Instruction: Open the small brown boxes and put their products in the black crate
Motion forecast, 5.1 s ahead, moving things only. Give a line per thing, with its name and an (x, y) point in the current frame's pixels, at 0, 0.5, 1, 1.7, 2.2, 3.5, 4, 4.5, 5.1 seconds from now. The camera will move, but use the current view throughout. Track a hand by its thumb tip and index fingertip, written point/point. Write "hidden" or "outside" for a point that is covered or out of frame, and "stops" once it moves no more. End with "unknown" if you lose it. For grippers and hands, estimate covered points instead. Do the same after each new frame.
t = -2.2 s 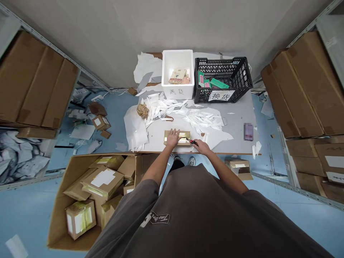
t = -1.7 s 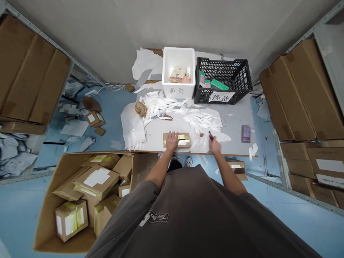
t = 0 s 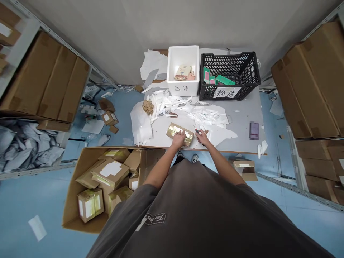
small brown cardboard box: (180, 135) (180, 134) (180, 134) (180, 134) (181, 136) (185, 135) (178, 134) (173, 128) (174, 128)
red and black utility knife: hidden (198, 141) (196, 145) (198, 142) (195, 138) (198, 140) (192, 142) (181, 140) (175, 125)
left hand: (184, 146)/(186, 138) (184, 146)/(186, 138) (185, 145)/(186, 136) (186, 136)/(183, 127) (185, 134)/(184, 131) (185, 139)/(179, 132) unknown

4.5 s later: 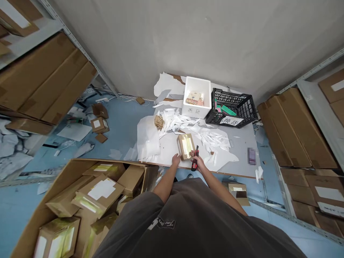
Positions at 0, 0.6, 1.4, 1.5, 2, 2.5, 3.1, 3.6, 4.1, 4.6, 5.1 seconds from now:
small brown cardboard box: (186, 146) (185, 146) (187, 146) (187, 147) (186, 145) (180, 151) stops
red and black utility knife: (195, 159) (188, 143) (199, 165) (201, 168) (200, 154) (197, 158) (198, 164) (198, 168) (198, 173) (195, 165) (192, 160)
left hand: (181, 152)/(179, 150) (183, 154)/(183, 140) (184, 154)/(183, 140) (184, 154)/(183, 140) (184, 158)/(190, 151) (184, 164)/(188, 154) (184, 164)/(188, 151) (183, 164)/(188, 153) (185, 159)/(187, 152) (185, 154)/(187, 145) (183, 156)/(185, 147)
right hand: (194, 158)/(192, 152) (184, 141)/(186, 142) (191, 161)/(193, 161) (193, 161)/(195, 162) (193, 152)/(199, 153) (192, 152)/(194, 156) (192, 160)/(196, 165) (191, 161)/(195, 166) (192, 164)/(195, 170) (193, 165)/(192, 165) (188, 160)/(191, 159)

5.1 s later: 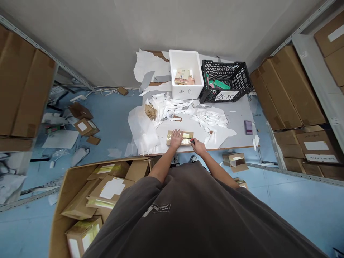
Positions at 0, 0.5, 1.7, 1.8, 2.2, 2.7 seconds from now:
red and black utility knife: (193, 143) (196, 145) (195, 136) (197, 139) (195, 143) (196, 151)
left hand: (183, 141)/(183, 132) (183, 137)/(183, 132) (182, 147)/(184, 140) stops
right hand: (189, 144)/(192, 142) (192, 143)/(195, 142) (189, 136)/(194, 135) (191, 136)/(194, 136) (191, 144)/(195, 146) (190, 147)/(195, 150)

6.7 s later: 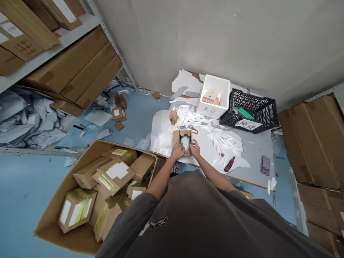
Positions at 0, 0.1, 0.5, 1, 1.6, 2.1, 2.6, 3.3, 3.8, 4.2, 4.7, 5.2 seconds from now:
green and white product carton: (185, 143) (185, 143) (185, 143) (185, 143) (186, 140) (188, 137) (205, 149) (212, 146) (209, 151) (208, 148) (211, 150) (211, 149)
left hand: (184, 150)/(186, 149) (185, 148)/(186, 149) (190, 157)/(187, 146) (190, 157)/(185, 146) (190, 156)/(182, 142) (186, 153)/(178, 138) (201, 151)/(210, 146) (212, 152)/(208, 143) (211, 153)/(211, 146) (209, 139)/(207, 135) (208, 148)/(210, 144) (207, 156)/(208, 142)

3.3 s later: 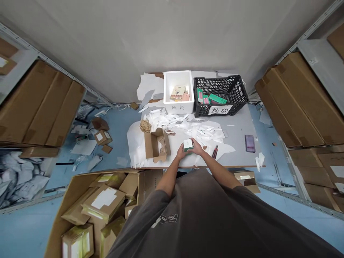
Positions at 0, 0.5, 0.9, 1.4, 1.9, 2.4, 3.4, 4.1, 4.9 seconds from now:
green and white product carton: (188, 145) (186, 151) (185, 149) (187, 149) (187, 149) (187, 150) (191, 146) (194, 152) (194, 152)
pink bottle: hidden hidden hidden hidden (187, 148) (186, 149) (194, 138) (199, 130) (196, 131)
left hand: (192, 151)/(187, 142) (189, 153)/(188, 145) (183, 140)/(181, 136) (184, 149)/(186, 143) (187, 156)/(184, 142) (188, 155)/(186, 144) (194, 153)/(187, 136) (201, 138)/(193, 122) (199, 134)/(189, 115)
right hand: (187, 150)/(188, 139) (186, 154)/(186, 146) (185, 154)/(186, 144) (186, 155)/(187, 144) (186, 151)/(186, 142) (192, 147)/(189, 144) (195, 137)/(197, 129) (199, 136)/(198, 124) (199, 143)/(197, 126)

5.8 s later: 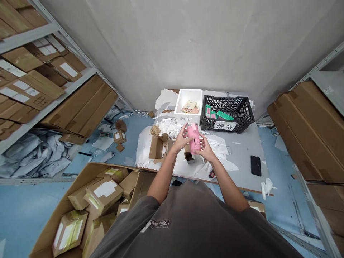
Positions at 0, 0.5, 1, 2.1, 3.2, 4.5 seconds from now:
pink bottle: (194, 138) (193, 144) (188, 148) (190, 153) hidden hidden
left hand: (195, 138)/(188, 122) (192, 134)/(191, 127) (187, 143)/(186, 134) (192, 155)/(190, 149) (187, 160)/(189, 153) (188, 160)/(187, 152)
right hand: (193, 150)/(198, 133) (193, 155)/(195, 138) (188, 159)/(191, 149) (194, 155)/(196, 158) (193, 157)/(192, 151) (194, 162)/(193, 154)

